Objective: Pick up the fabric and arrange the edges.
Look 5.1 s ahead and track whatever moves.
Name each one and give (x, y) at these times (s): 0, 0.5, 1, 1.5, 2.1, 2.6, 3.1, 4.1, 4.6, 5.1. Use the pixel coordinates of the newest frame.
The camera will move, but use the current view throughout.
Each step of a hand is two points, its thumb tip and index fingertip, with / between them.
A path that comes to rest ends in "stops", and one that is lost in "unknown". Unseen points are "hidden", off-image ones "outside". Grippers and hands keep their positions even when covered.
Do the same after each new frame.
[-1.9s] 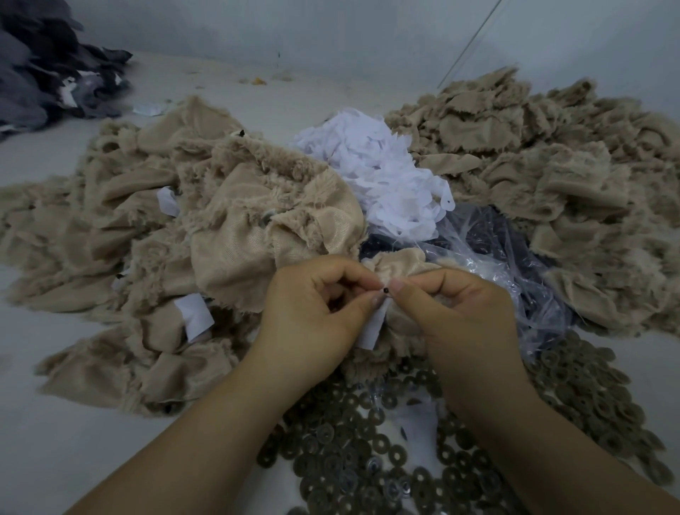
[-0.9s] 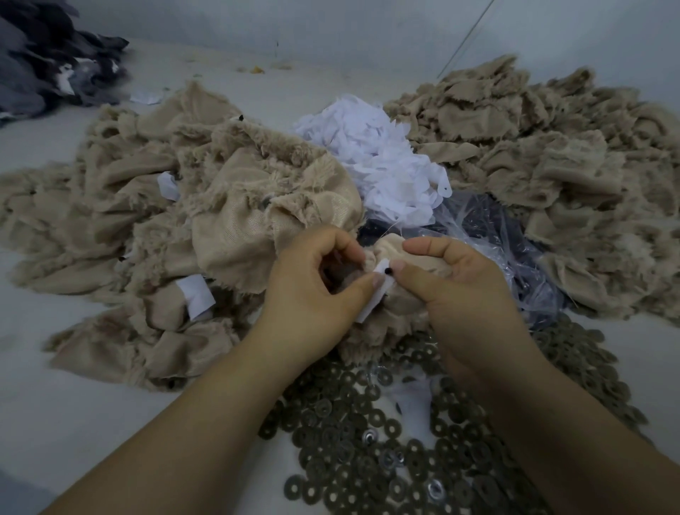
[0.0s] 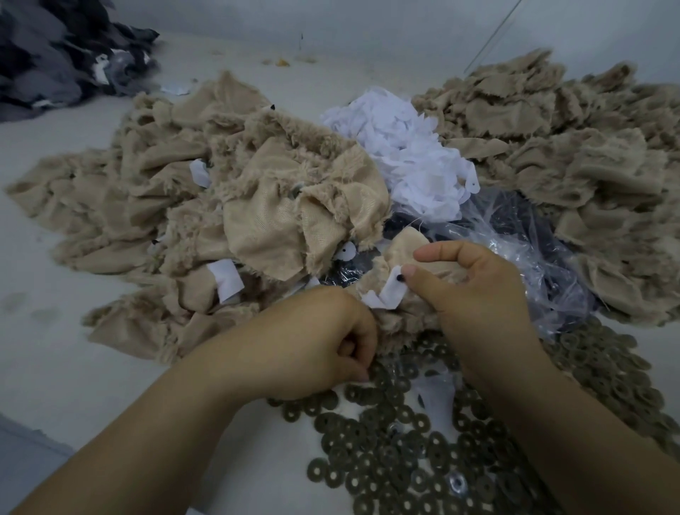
tan furry fabric piece with white tabs: (398, 294) (413, 285) (407, 291) (409, 292) (414, 294) (414, 292) (408, 287) (407, 284) (408, 278) (405, 279)
white fabric tab: (389, 291) hidden hidden hidden hidden hidden (400, 292) (401, 286) (407, 286) (404, 279)
left hand: (369, 373)/(360, 369) (396, 261)/(397, 263) (400, 275)/(402, 259) (403, 274)/(404, 269) (406, 278)/(406, 276) (407, 270)/(407, 249) (388, 243)/(384, 280) (391, 242)/(398, 275) stops
right hand: (400, 262)/(415, 258) (401, 261)/(418, 259) (404, 263)/(414, 262) (408, 259)/(405, 257) (408, 264)/(403, 261) (414, 257)/(407, 252) (404, 260)/(401, 257) (412, 255)/(404, 265) (411, 251)/(404, 259) (409, 253)/(398, 257)

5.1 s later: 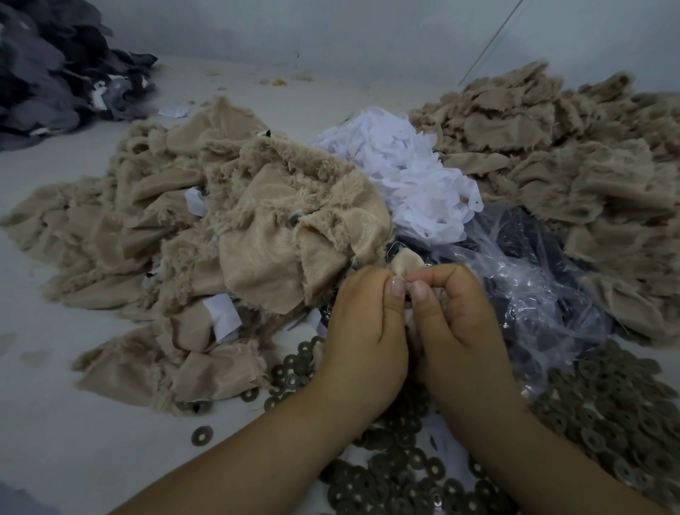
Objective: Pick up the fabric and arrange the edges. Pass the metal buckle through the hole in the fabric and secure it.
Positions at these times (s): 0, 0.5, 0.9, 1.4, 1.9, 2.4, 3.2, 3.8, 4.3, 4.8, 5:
tan furry fabric piece with white tabs: (412, 319) (411, 321) (412, 317) (412, 307) (407, 296) (384, 262) (289, 203) (280, 235) stops
tan furry fabric piece: hidden hidden hidden hidden hidden hidden hidden hidden outside outside (526, 253)
white fabric tab: (410, 312) (407, 305) (404, 300) (421, 281) (423, 267) (399, 255) hidden hidden hidden hidden hidden
small metal washer: hidden hidden (405, 283) (437, 253) (431, 245) (424, 235) hidden hidden hidden hidden hidden
clear plastic bag of dark parts: (521, 273) (521, 273) (521, 273) (521, 273) (521, 273) (521, 273) (531, 255) (546, 242) (551, 259) (546, 273) (542, 233)
left hand: (393, 272)/(405, 306) (389, 274)/(403, 306) (388, 260)/(403, 295) (397, 280)/(394, 262) (384, 274)/(396, 241) (340, 246)/(399, 219) (359, 253)/(367, 234) (402, 256)/(394, 254) (515, 272)/(516, 274) (506, 280)/(517, 267) (507, 280)/(516, 232)
right hand: (415, 285)/(403, 288) (407, 284)/(400, 287) (413, 271)/(407, 275) (429, 271)/(421, 250) (438, 259)/(427, 246) (391, 308)/(391, 275) (404, 279)/(399, 253) (435, 270)/(433, 257) (562, 277)/(574, 245) (556, 240)/(535, 216) (509, 246)/(506, 226)

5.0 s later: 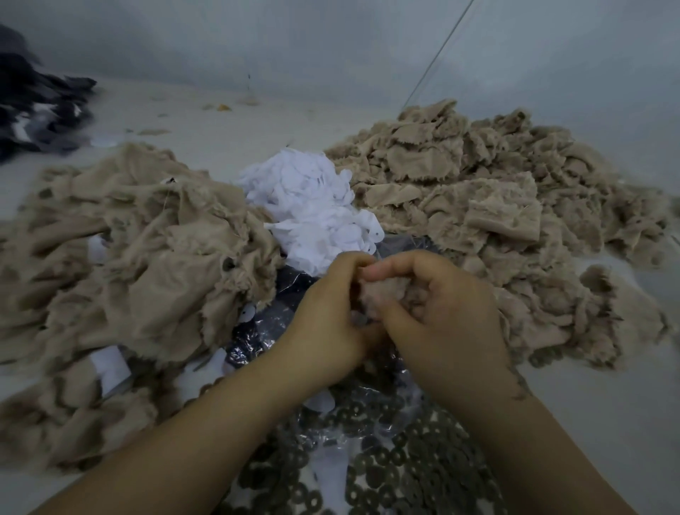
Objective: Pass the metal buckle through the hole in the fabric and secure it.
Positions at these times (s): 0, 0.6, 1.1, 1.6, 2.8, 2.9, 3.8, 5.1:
tan furry fabric piece: (391, 297) (309, 326) (316, 347) (318, 338) (313, 367) (313, 369) (315, 374) (303, 354)
clear plastic bag of dark parts: (398, 255) (398, 255) (398, 255) (398, 255) (398, 255) (398, 255) (398, 255) (392, 312)
left hand: (384, 318)/(386, 277) (295, 295)/(304, 281) (281, 295)/(294, 284) (296, 295)/(274, 305) (295, 287)/(291, 329) (295, 291)/(292, 330) (296, 298)/(291, 336) (274, 281)/(273, 321)
right hand: (374, 292)/(365, 277) (330, 304)/(353, 337) (357, 289)/(335, 302) (361, 291)/(318, 298) (311, 314)/(292, 313) (309, 316)/(289, 314) (309, 317)/(284, 319) (413, 321)/(413, 320)

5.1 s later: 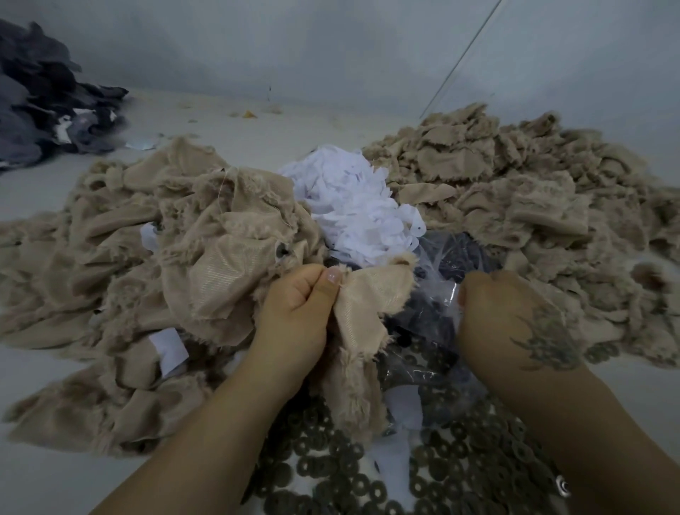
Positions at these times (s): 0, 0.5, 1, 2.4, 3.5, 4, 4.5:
tan furry fabric piece: (359, 340) (366, 343) (365, 343) (390, 344) (403, 348) (394, 314) (388, 313)
clear plastic bag of dark parts: (441, 303) (443, 304) (445, 305) (465, 269) stops
left hand: (330, 265)/(327, 306) (345, 271)/(339, 309) (348, 272)/(340, 309) (372, 288)/(358, 316) (381, 307)/(370, 308) (453, 465)/(461, 451) (448, 473)/(457, 458)

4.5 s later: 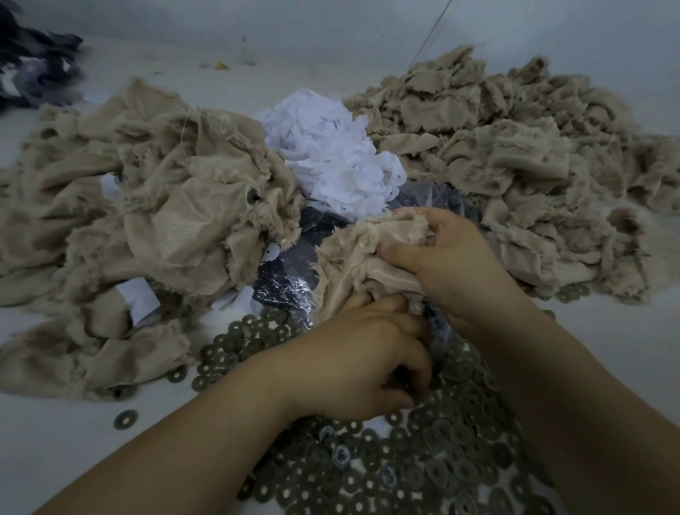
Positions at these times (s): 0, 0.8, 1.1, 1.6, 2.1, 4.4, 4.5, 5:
tan furry fabric piece: (367, 260) (365, 260) (362, 261) (358, 264) (358, 266) (353, 274) (354, 271) (373, 242)
left hand: (421, 402)/(430, 389) (375, 372)/(393, 365) (397, 396)/(407, 389) (398, 379)/(391, 368) (408, 373)/(402, 361) unknown
right hand: (376, 247)/(386, 222) (375, 248)/(387, 222) (375, 249)/(385, 223) (372, 249)/(384, 222) (373, 250)/(387, 223) (374, 261)/(383, 227) (374, 259)/(383, 226) (362, 249)/(372, 210)

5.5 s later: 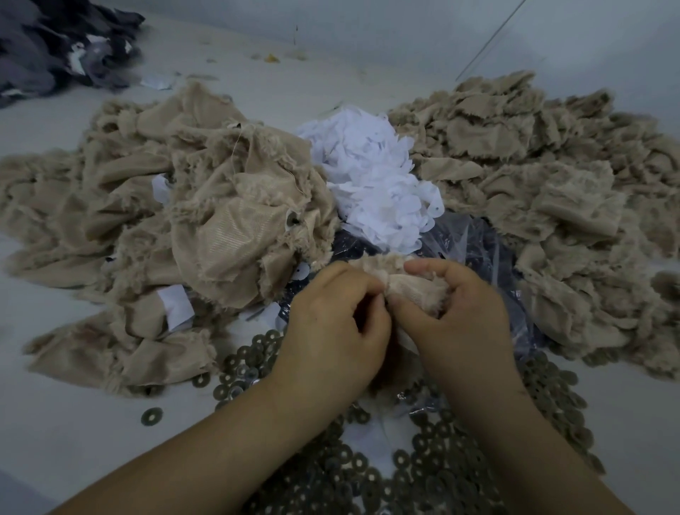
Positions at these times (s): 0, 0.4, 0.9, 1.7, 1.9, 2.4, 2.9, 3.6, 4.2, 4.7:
tan furry fabric piece: (404, 303) (407, 309) (393, 334) (400, 337) (402, 336) (384, 318) (397, 320) (379, 333) (352, 305) (366, 328)
left hand: (366, 293)/(375, 295) (384, 311)/(397, 291) (388, 301)/(389, 297) (397, 305)/(392, 300) (400, 294)/(400, 277) (361, 275)/(357, 293) (363, 257)/(359, 284) (370, 264)/(372, 291) (330, 245)/(332, 271) (348, 271)/(348, 295)
right hand: (390, 295)/(405, 268) (390, 289)/(406, 267) (384, 291)/(386, 275) (392, 296)/(383, 276) (404, 284)/(387, 264) (409, 268)/(390, 263) (406, 282)/(392, 267) (387, 281)/(354, 289) (403, 315)/(385, 314) (406, 307)/(390, 308)

